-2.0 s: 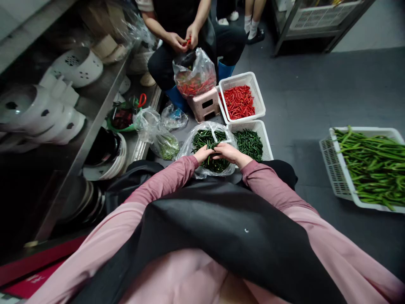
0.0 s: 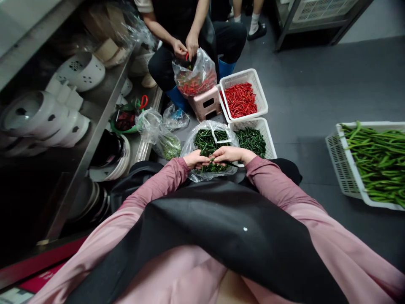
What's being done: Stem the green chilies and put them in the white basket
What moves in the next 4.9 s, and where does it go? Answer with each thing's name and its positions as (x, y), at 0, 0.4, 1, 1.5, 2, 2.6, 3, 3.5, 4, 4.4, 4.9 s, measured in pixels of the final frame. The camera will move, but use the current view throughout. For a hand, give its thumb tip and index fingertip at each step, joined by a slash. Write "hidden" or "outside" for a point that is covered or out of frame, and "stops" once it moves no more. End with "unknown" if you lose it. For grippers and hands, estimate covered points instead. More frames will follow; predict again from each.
bunch of green chilies: (213, 158) (221, 145) (223, 141) (223, 150) (215, 148) (219, 143) (222, 140) (222, 147) (226, 151) (218, 147) (225, 141)
left hand: (212, 160)/(210, 160) (211, 153)/(208, 154) (217, 153)/(212, 154) (216, 148)/(213, 153) (219, 155)/(217, 154) (213, 151)/(212, 154) (211, 148)/(210, 153) (221, 150)/(219, 154) (222, 149)/(222, 158) (222, 155)/(219, 157) (219, 151)/(217, 156)
right hand: (215, 163)/(213, 164) (216, 143)/(218, 144) (216, 140)/(218, 142) (219, 140)/(220, 141) (210, 149)/(212, 150) unknown

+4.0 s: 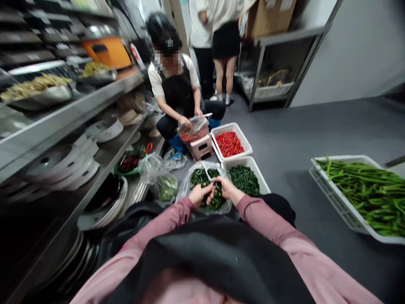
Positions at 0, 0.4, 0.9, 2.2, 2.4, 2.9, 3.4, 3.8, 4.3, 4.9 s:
bunch of green chilies: (217, 186) (209, 182) (216, 176) (212, 185) (212, 184) (210, 185) (213, 185) (218, 183) (221, 180) (211, 189)
left hand: (213, 184)/(214, 192) (213, 189)/(212, 192) (211, 185)/(210, 191) (211, 191)/(211, 193) (216, 193)/(217, 193) (212, 190)/(212, 189) (211, 191)/(211, 193) (210, 189)/(209, 195) (204, 198)/(203, 196) (206, 190)/(204, 192)
right hand: (213, 179)/(214, 181) (205, 184)/(204, 183) (211, 175)/(211, 176) (208, 183)/(210, 185) (206, 185)/(212, 187) (205, 186)/(208, 187) (207, 184)/(212, 186) (213, 178)/(216, 178) (216, 175)/(217, 176) (207, 194)/(209, 190)

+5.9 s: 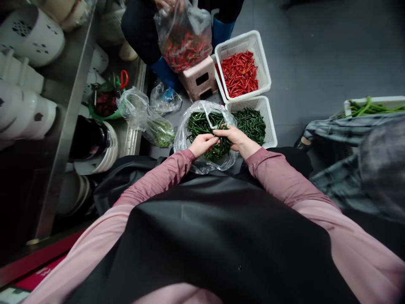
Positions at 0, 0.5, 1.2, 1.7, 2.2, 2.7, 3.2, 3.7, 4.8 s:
bunch of green chilies: (221, 133) (239, 125) (223, 132) (243, 125) (239, 119) (226, 129) (217, 139) (217, 140) (198, 158)
left hand: (219, 138)/(214, 145) (218, 146)/(213, 145) (219, 124)/(216, 129) (217, 140)/(221, 139) (219, 139)/(221, 136) (219, 139)/(216, 145) (211, 130)/(207, 136) (206, 124)/(206, 134) (198, 173)/(197, 175)
right hand: (212, 132)/(219, 129) (234, 110)/(235, 113) (218, 135)/(218, 133) (233, 124)/(234, 122) (231, 125)/(234, 120) (219, 132)/(219, 128) (210, 141)/(212, 143) (216, 144)/(214, 139) (204, 160)/(203, 163)

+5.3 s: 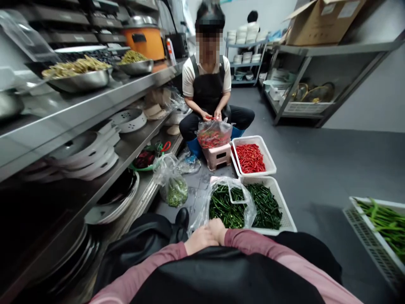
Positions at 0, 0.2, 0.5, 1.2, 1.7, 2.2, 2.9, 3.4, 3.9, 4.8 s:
bunch of green chilies: hidden hidden hidden (228, 212) (235, 217) (239, 212) (240, 208) (236, 209) (245, 199) (240, 213)
right hand: (207, 230)/(206, 236) (205, 232)/(205, 237) (211, 222)/(208, 222) (226, 214)/(225, 208) (233, 221)/(231, 213) (239, 214)/(234, 209) (234, 207)/(233, 206) (238, 202)/(232, 202) (240, 196)/(239, 198) (234, 210)/(238, 211)

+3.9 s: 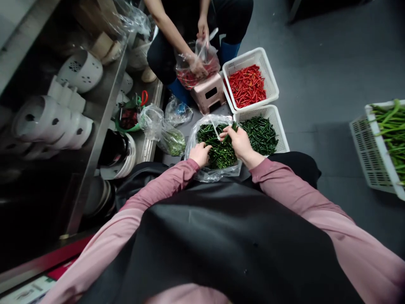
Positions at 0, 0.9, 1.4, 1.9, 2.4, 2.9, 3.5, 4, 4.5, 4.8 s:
bunch of green chilies: (233, 129) (230, 144) (223, 144) (227, 153) (223, 146) (221, 147) (228, 151) (226, 147) (228, 141) (228, 142)
left hand: (212, 154)/(212, 152) (217, 159)/(216, 160) (220, 150)/(220, 155) (221, 149)/(220, 146) (217, 142)/(217, 144) (213, 141)/(212, 145) (211, 157)/(213, 153) (210, 154)/(212, 152) (212, 148)/(210, 149) (217, 150)/(215, 152)
right hand: (227, 127)/(226, 130) (224, 143)/(227, 143) (223, 145)/(222, 146) unknown

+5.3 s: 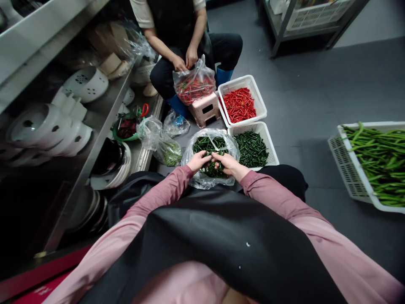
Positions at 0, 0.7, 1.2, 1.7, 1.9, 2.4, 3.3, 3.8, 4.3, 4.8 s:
bunch of green chilies: (215, 158) (222, 152) (222, 156) (224, 159) (219, 160) (218, 164) (218, 158) (228, 155) (224, 156) (218, 155)
left hand: (211, 156)/(211, 158) (206, 158)/(209, 158) (216, 163)/(214, 167) (210, 151)/(212, 157) (213, 150)/(216, 156) (210, 152)/(212, 157) (214, 150)/(212, 153) (214, 160)/(215, 158) (209, 160)/(212, 157) (214, 158)/(215, 159)
right hand: (210, 154)/(213, 156) (217, 146)/(221, 148) (220, 146)/(223, 149) (219, 150)/(221, 153) (213, 154)/(214, 157) (212, 159)/(214, 160) (214, 160)/(217, 158) (224, 149)/(225, 149) (222, 155)/(224, 154) (216, 152)/(218, 153)

